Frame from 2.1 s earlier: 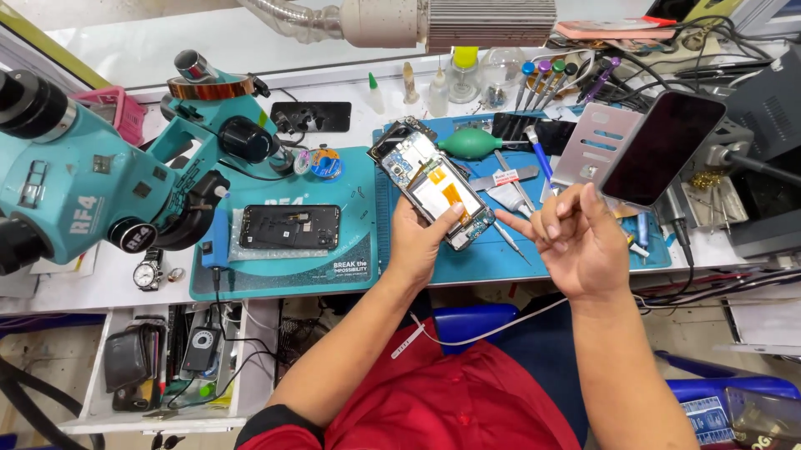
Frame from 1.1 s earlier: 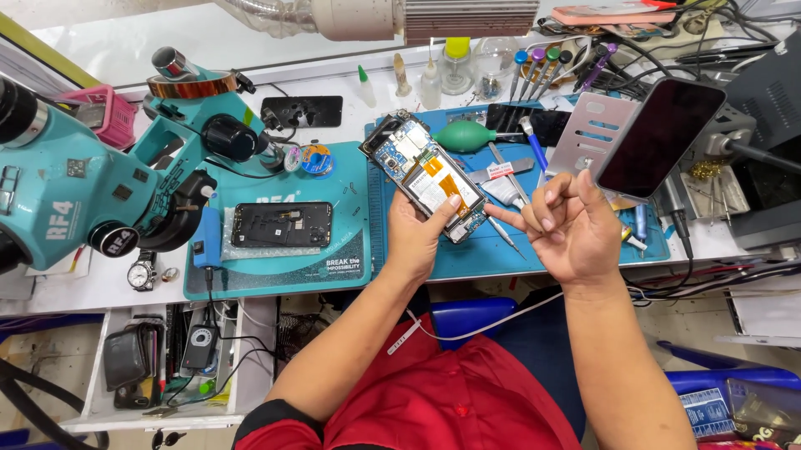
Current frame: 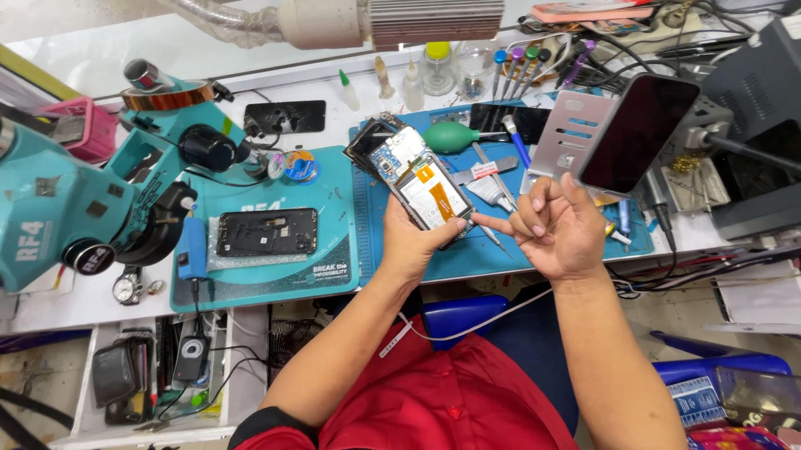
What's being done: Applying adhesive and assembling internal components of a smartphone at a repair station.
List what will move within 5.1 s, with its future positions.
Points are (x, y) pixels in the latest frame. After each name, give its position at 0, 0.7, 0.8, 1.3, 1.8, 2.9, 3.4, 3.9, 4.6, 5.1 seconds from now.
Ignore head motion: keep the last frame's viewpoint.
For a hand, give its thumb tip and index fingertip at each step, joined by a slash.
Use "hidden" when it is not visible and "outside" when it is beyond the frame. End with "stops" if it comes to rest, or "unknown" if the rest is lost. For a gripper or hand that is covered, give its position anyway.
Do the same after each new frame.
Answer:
opened smartphone chassis with orange flex cable: (423, 185) (430, 193) (429, 194) (427, 197) (430, 198) (423, 194) (376, 205) (325, 240) (350, 236) (326, 240)
left hand: (468, 221)/(426, 183) (469, 237)/(430, 190) (469, 237)/(430, 188) (464, 238)/(429, 191) (468, 236)/(428, 190) (456, 216)/(422, 183) (371, 229)/(377, 193) (335, 249)/(333, 237) (361, 235)/(340, 202) (340, 246)/(339, 244)
right hand: (569, 172)/(544, 210) (568, 178)/(545, 215) (568, 178)/(543, 215) (569, 174)/(544, 213) (570, 184)/(556, 208) (528, 198)/(528, 204) (392, 240)/(390, 199) (356, 260)/(352, 246) (376, 233)/(357, 238) (352, 239)/(325, 196)

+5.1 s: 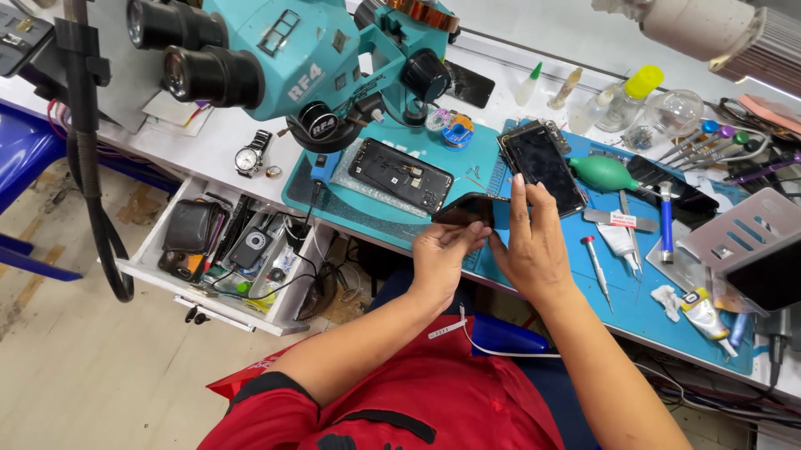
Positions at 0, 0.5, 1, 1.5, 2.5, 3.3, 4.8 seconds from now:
opened smartphone chassis with orange flex cable: (473, 212) (562, 200) (558, 224) (523, 182) (534, 193) (538, 199) (420, 188)
left hand: (481, 225)/(477, 221) (477, 200)/(483, 175) (555, 217)/(562, 228) (519, 192)/(520, 181) (579, 239)/(548, 204) (574, 245)/(543, 205) (436, 204)/(411, 176)
right hand: (493, 223)/(515, 175) (565, 236)/(558, 183) (595, 240)/(561, 217) (600, 249)/(596, 235) (590, 239)/(602, 243) (586, 246)/(593, 244) (610, 248)/(627, 234)

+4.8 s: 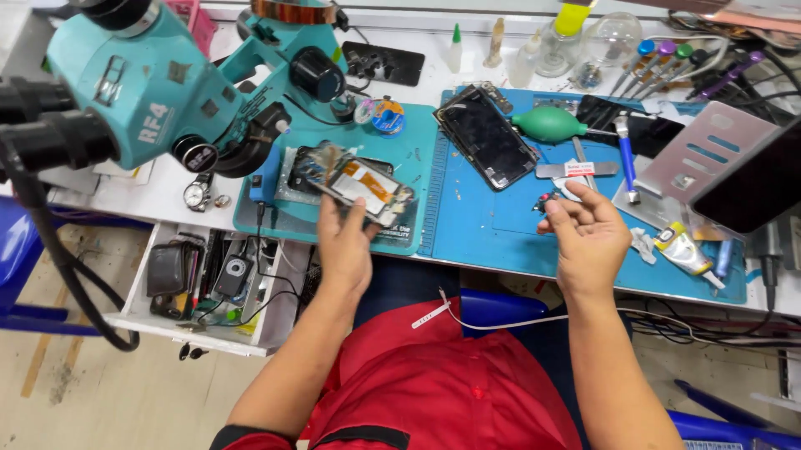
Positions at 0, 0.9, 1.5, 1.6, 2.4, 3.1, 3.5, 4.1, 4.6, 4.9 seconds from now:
opened smartphone chassis with orange flex cable: (358, 185) (326, 175) stops
small charging-port circuit board: (547, 202) (564, 199) (518, 223) (515, 209) (491, 184) (536, 229) (541, 245) (566, 254) (561, 244) (543, 231)
blue-handled cleaning brush: (627, 159) (627, 159) (627, 159) (627, 159) (620, 124) (592, 264) (578, 277) (608, 280) (624, 275) (603, 300)
left hand: (365, 199)/(338, 176) (342, 197)/(288, 161) (504, 228)/(503, 210) (502, 217)/(500, 200) (480, 190)/(478, 178) (530, 232)/(525, 223) (527, 249)/(531, 240) (545, 255)/(547, 248) (545, 245)/(549, 235) (531, 232)/(530, 224)
right hand: (552, 204)/(568, 185) (573, 200)/(584, 187) (531, 226)/(535, 216) (546, 223)/(550, 215) (603, 148)/(611, 140) (565, 245)/(578, 246) (568, 253)/(577, 257) (595, 258)/(607, 266) (612, 250)/(621, 260) (583, 271)/(594, 280)

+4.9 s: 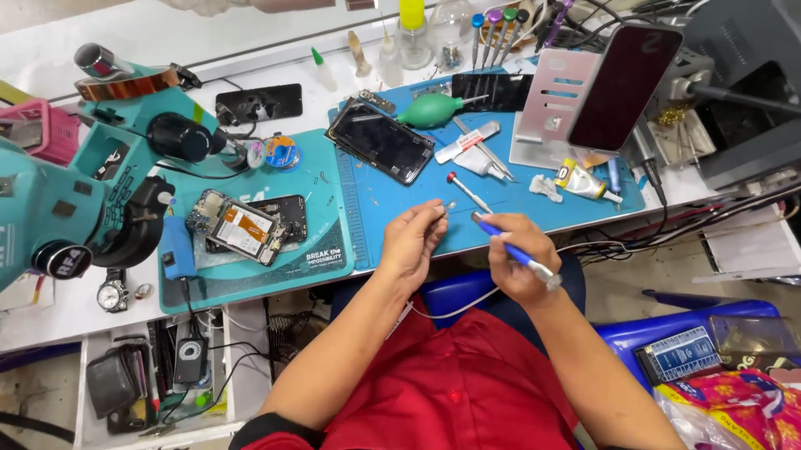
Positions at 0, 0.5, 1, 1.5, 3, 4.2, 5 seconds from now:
blue-handled cleaning brush: (514, 251) (495, 248) (492, 210) (491, 157) (523, 198) (534, 269) (526, 268)
translucent needle-tip squeeze bottle: (390, 63) (390, 63) (390, 63) (390, 63) (466, 161) (516, 255) (512, 254)
left hand: (442, 211)/(442, 204) (454, 214)/(455, 206) (443, 221)/(438, 196) (441, 220)/(442, 209) (460, 155)/(444, 146) (446, 228)/(446, 210) (447, 227)/(446, 210)
right hand: (486, 232)/(498, 236) (467, 233)/(480, 238) (473, 202)/(488, 205) (476, 152)/(485, 155) (477, 205)/(505, 157) (516, 273)/(523, 247) (510, 272)/(516, 245)

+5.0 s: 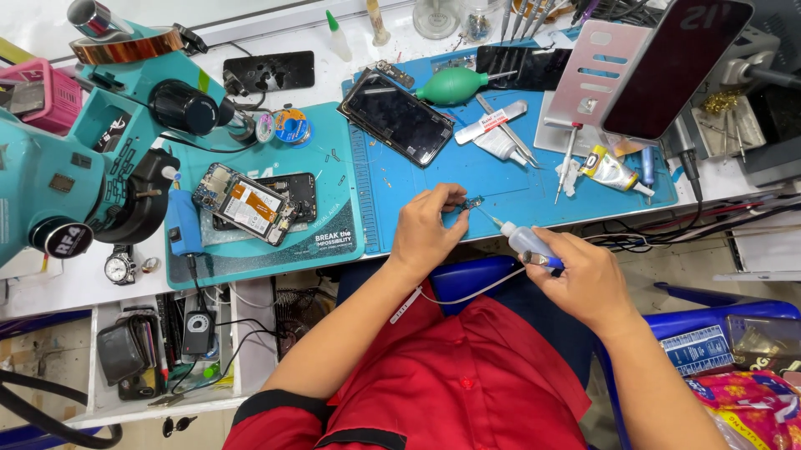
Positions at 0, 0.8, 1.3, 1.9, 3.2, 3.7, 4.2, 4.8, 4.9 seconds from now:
small charging-port circuit board: (471, 204) (467, 206) (470, 207) (470, 207) (474, 201) (477, 204) (487, 204) stops
blue-handled cleaning brush: (546, 261) (562, 256) (568, 225) (618, 245) (516, 188) (535, 178) (528, 207) (532, 190) (522, 193)
translucent needle-tip squeeze bottle: (528, 244) (537, 233) (422, 43) (410, 35) stops
left hand: (462, 212)/(462, 195) (493, 215)/(480, 194) (438, 50)/(419, 23) (436, 106)/(428, 88) (468, 208)/(471, 196) (473, 216)/(473, 200) (473, 212)/(477, 204) stops
right hand: (526, 263)/(534, 235) (531, 247)/(545, 221) (528, 218)/(556, 182) (623, 233)/(597, 217) (497, 186)/(508, 188) (513, 174)/(523, 179) (504, 200)/(514, 202) (516, 185)/(521, 188) (498, 194)/(507, 192)

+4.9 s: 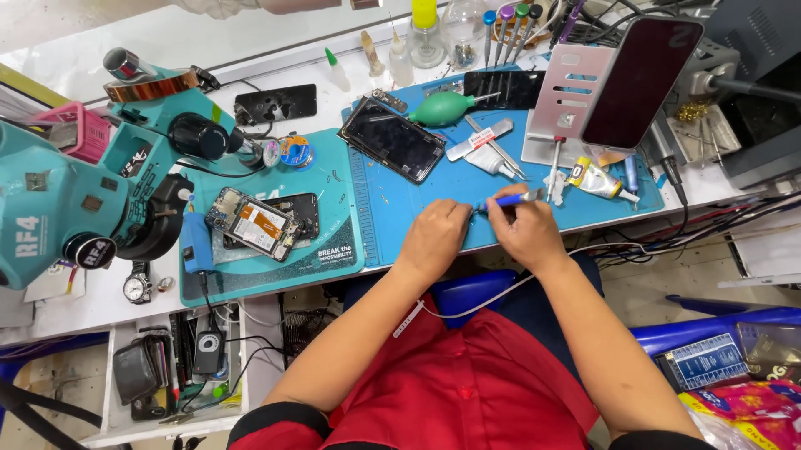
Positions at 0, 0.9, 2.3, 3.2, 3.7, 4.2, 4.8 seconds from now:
small charging-port circuit board: (476, 210) (468, 205) (478, 220) (476, 212) (478, 211) (421, 119) (466, 176)
blue-handled cleaning brush: (511, 200) (501, 202) (549, 190) (514, 203) (526, 199) (533, 214) (547, 217)
left hand: (463, 215)/(468, 211) (459, 200)/(462, 200) (472, 227)/(470, 227) (468, 223)/(473, 210) (470, 222)/(474, 207) (420, 128)/(405, 122) (467, 185)/(457, 160)
right hand: (488, 201)/(496, 199) (482, 202)/(491, 203) (532, 181)/(540, 189) (496, 203)/(505, 204) (506, 193)/(515, 197) (513, 202)/(522, 206) (528, 203)/(533, 205)

